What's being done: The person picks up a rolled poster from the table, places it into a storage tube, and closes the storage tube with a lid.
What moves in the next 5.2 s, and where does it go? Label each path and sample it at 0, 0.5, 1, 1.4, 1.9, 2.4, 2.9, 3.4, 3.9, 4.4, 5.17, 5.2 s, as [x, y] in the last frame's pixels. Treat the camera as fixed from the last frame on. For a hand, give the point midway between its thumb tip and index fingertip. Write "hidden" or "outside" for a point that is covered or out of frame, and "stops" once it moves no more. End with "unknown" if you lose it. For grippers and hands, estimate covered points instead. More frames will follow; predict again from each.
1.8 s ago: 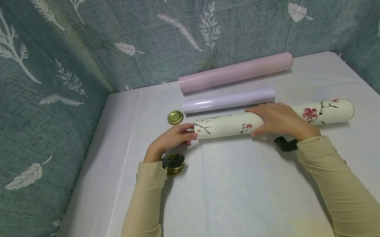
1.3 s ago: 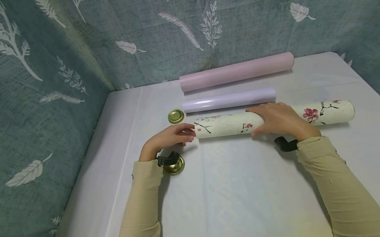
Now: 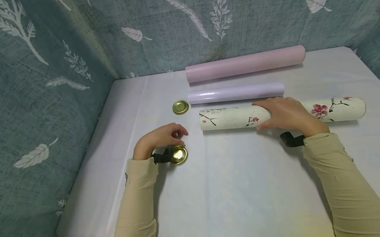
gold metal lid: [178, 154] [180, 152] [182, 145] [185, 141] [189, 134] [192, 130] [193, 128] [193, 127] [191, 122] [193, 119] stops
left hand: [181, 139] [180, 138] [179, 136] [179, 132] [180, 126] [185, 123] [193, 128] [191, 129] [190, 123] [190, 119] stops

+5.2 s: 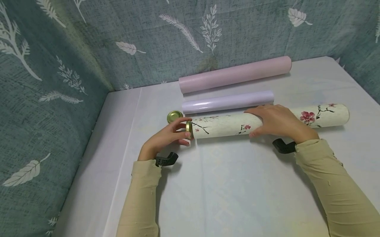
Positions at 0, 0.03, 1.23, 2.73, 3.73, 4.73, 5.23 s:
left hand: [186, 127] [186, 127] [188, 125] [189, 126] [189, 126] [186, 123] [178, 115]

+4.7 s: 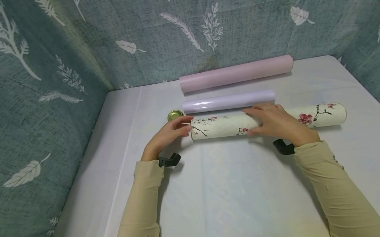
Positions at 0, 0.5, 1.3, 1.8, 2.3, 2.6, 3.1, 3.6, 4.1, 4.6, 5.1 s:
pink storage tube: [236, 74] [236, 74] [236, 74] [236, 74] [237, 74] [239, 75] [241, 79] [244, 80] [251, 72] [270, 81] [272, 87]
rolled lavender poster: [229, 102] [229, 102] [227, 101] [229, 103] [224, 103] [227, 103] [227, 103] [227, 104] [223, 105] [218, 104] [210, 106]
left hand: [187, 123] [179, 115] [179, 104] [184, 110] [177, 107] [177, 108] [177, 107] [178, 107] [172, 104] [168, 101] [161, 100]
right hand: [239, 122] [238, 117] [243, 94] [228, 78] [216, 73] [219, 75] [220, 82] [221, 83] [229, 74] [250, 82] [254, 87]

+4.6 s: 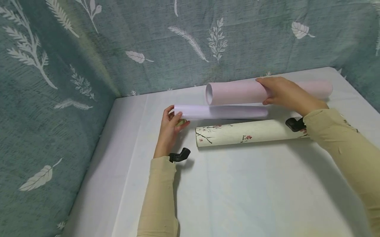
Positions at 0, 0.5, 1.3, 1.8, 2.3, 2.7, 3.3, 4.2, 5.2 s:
pink storage tube: [273, 92] [275, 97] [285, 101] stops
rolled lavender poster: [223, 113] [215, 114] [208, 113] [207, 113] [202, 114] [198, 112] [193, 114] [170, 113] [167, 110]
left hand: [174, 109] [168, 108] [165, 108] [164, 109] [165, 109] [164, 110] [162, 111] [136, 112] [135, 112]
right hand: [254, 93] [258, 98] [263, 101] stops

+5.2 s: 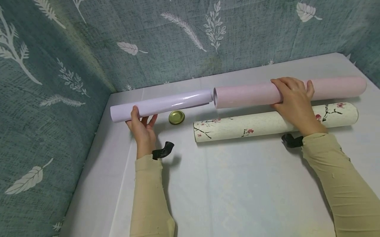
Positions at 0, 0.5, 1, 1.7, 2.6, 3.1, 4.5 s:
rolled lavender poster: [163, 105] [165, 104] [171, 103] [179, 102] [180, 102] [189, 102] [198, 101]
left hand: [129, 107] [131, 106] [136, 104] [145, 101] [139, 102] [142, 103] [149, 106]

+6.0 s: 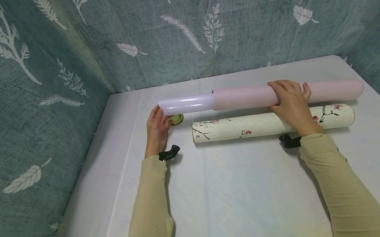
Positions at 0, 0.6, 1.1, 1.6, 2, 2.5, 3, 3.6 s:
rolled lavender poster: [210, 101] [213, 102] [215, 102] [218, 102] [209, 103] stops
left hand: [158, 107] [161, 107] [163, 107] [165, 107] [168, 107] [171, 107] [174, 107] [178, 106]

